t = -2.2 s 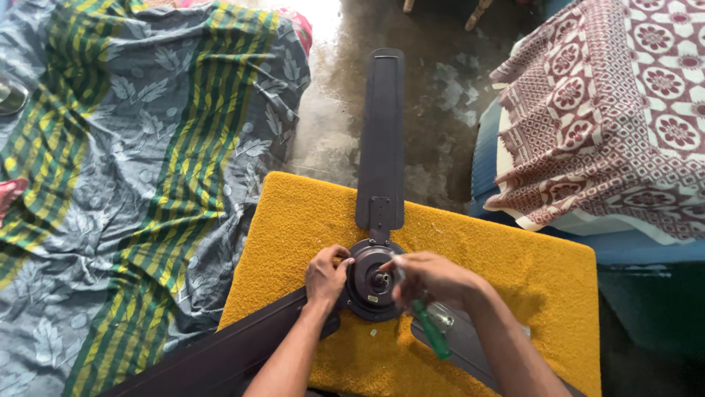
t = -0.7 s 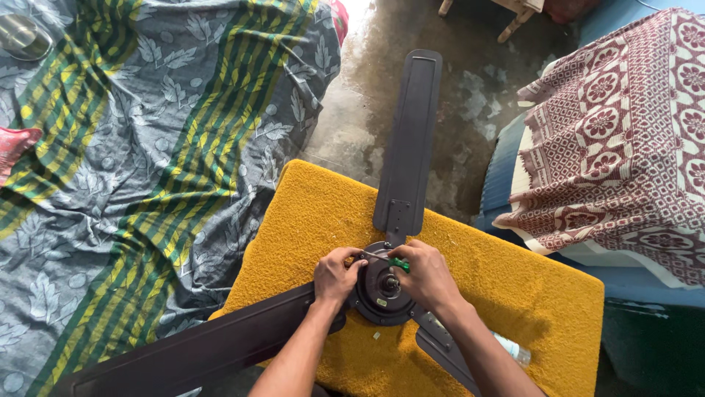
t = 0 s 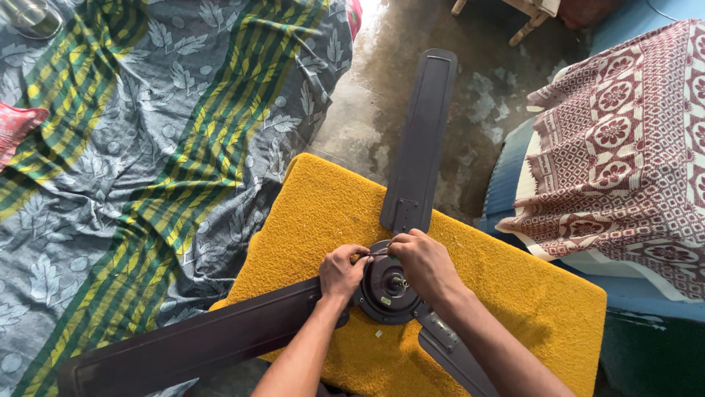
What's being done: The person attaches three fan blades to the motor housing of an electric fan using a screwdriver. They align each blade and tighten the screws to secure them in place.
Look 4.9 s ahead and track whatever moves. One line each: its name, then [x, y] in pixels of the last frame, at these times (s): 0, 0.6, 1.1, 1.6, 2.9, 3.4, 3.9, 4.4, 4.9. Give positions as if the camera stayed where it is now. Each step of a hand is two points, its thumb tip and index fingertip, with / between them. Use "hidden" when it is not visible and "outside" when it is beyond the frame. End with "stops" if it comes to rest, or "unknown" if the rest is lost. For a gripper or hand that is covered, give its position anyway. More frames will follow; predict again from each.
left hand: [372, 257]/[366, 252] [375, 261]/[366, 248] [391, 290]/[364, 246] stops
right hand: [401, 257]/[389, 254] [387, 255]/[390, 243] [401, 251]/[397, 235] [391, 249]/[403, 244] [398, 257]/[394, 244] [395, 251]/[395, 244] [392, 251]/[394, 249] [396, 257]/[400, 256] [388, 261]/[396, 248]

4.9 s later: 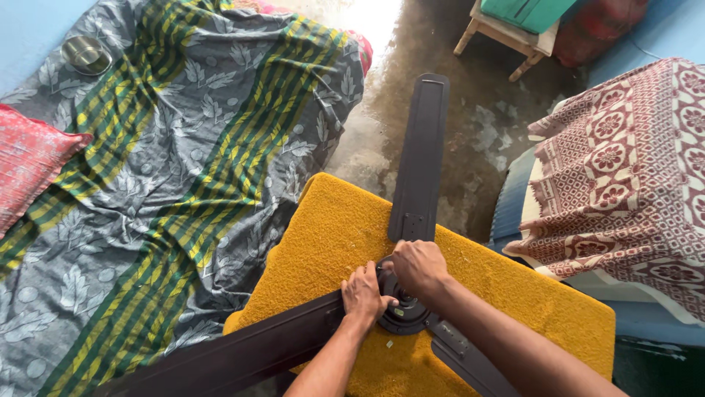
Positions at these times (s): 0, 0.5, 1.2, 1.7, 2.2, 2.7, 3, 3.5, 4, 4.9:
green-handled screwdriver: [387, 266] [389, 266] [390, 265] [404, 269] [470, 315] [463, 308] [454, 309] [451, 304] [438, 298] [455, 305]
dark ceiling fan motor with blades: [404, 298] [407, 298] [407, 296] [407, 297] [404, 288] [398, 284] stops
dark fan blade: [479, 374] [479, 374] [479, 374] [479, 374] [570, 381] [544, 362] stops
left hand: [398, 302]/[373, 267] [399, 303]/[375, 268] [401, 303]/[370, 271] [400, 301]/[371, 270] [406, 313]/[385, 251] stops
right hand: [397, 271]/[405, 259] [407, 270]/[404, 257] [414, 273]/[409, 262] [413, 280]/[418, 276] [468, 317]/[476, 312] [464, 310]/[471, 308] [460, 308]/[468, 314] [458, 301]/[471, 319] [448, 300]/[455, 299] [462, 307]/[476, 315]

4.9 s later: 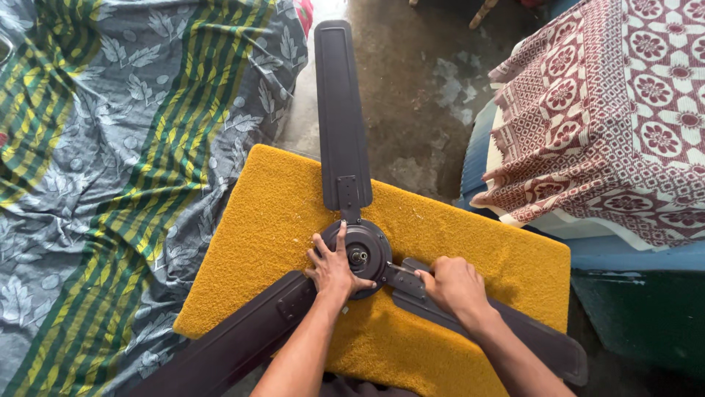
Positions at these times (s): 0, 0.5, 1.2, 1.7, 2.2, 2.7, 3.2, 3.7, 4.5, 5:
green-handled screwdriver: [412, 272] [405, 281] [402, 286] [389, 282] [394, 279] [395, 277] [401, 281] [404, 278] [414, 266] [411, 265]
right hand: [418, 273]/[435, 280] [408, 280]/[424, 288] [407, 286]/[398, 294] [403, 296]/[409, 295] [406, 281]/[407, 283] [410, 271]/[389, 267] [389, 286]/[415, 261] [401, 301]/[410, 259] [420, 265]/[426, 272] [414, 263]/[422, 265]

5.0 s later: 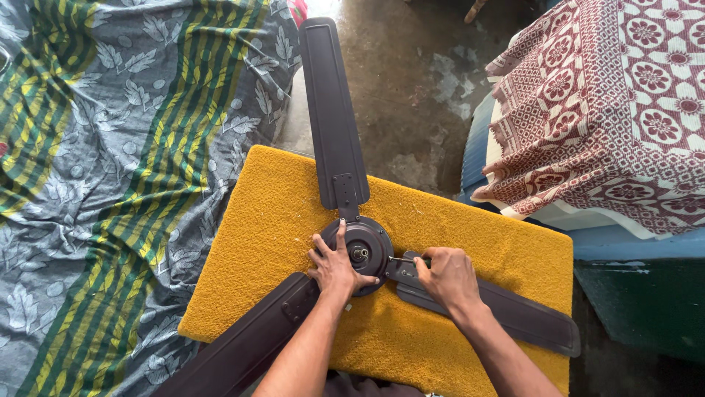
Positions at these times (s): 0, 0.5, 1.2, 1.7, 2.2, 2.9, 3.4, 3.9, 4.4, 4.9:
green-handled screwdriver: [414, 260] [408, 266] [405, 256] [397, 255] [422, 243] [449, 230] stops
dark fan blade: [492, 305] [492, 305] [492, 305] [492, 305] [492, 305] [492, 305] [506, 301] [508, 304] stops
right hand: [417, 257]/[425, 259] [407, 270]/[419, 273] [419, 249]/[412, 250] [405, 259]/[401, 262] [394, 251]/[417, 227] [459, 238]/[458, 230] [423, 312]/[414, 253] stops

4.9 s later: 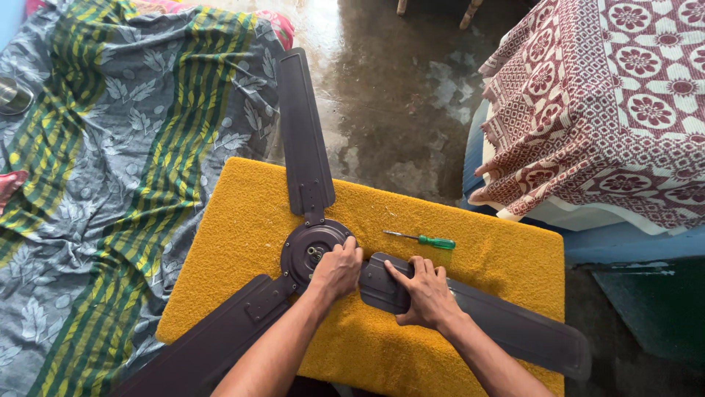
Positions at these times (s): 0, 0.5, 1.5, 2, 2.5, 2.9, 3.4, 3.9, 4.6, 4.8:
dark fan blade: [476, 313] [479, 315] [477, 316] [476, 317] [482, 332] [482, 332] [483, 333] [484, 336] [467, 325] [463, 326]
left hand: [354, 267]/[350, 259] [356, 265]/[354, 261] [356, 267]/[351, 250] [341, 249]/[350, 254] [352, 283]/[349, 278] [350, 277]/[347, 275] [354, 276]/[345, 278] [353, 273]/[344, 277] [336, 265]/[332, 273] [335, 263]/[332, 273]
right hand: [403, 323]/[388, 263] [403, 325]/[388, 264] [403, 326]/[388, 265] [403, 327]/[387, 266] [402, 330]/[390, 266] [401, 331]/[388, 267] [400, 330]/[389, 267] [399, 330]/[389, 266] [434, 290]/[421, 282] [433, 278]/[424, 277]

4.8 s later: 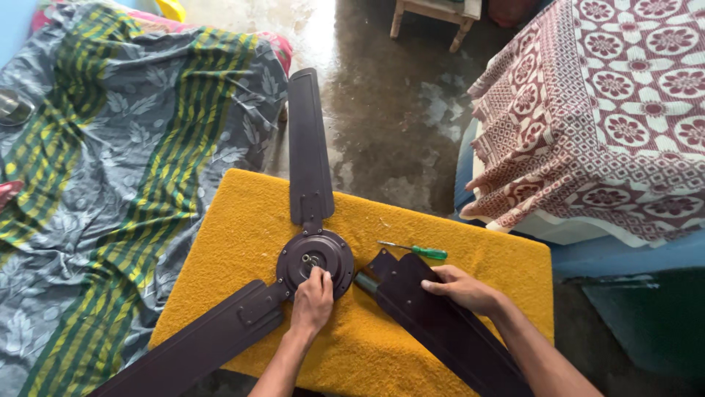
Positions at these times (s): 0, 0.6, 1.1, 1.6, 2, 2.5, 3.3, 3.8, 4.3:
left hand: [329, 270]/[326, 280] [332, 296]/[333, 294] [360, 311]/[360, 317] [365, 304]/[357, 319] [367, 294]/[367, 312] [368, 293]/[368, 313] [369, 294]/[369, 314] [366, 298]/[368, 313] [371, 299]/[372, 315]
right hand: [424, 284]/[416, 283] [395, 281]/[401, 279] [359, 327]/[357, 304] [367, 283]/[364, 276] [353, 270]/[347, 263] [355, 269]/[347, 263] [349, 267]/[345, 263] [348, 268]/[353, 268] [341, 266]/[358, 277]

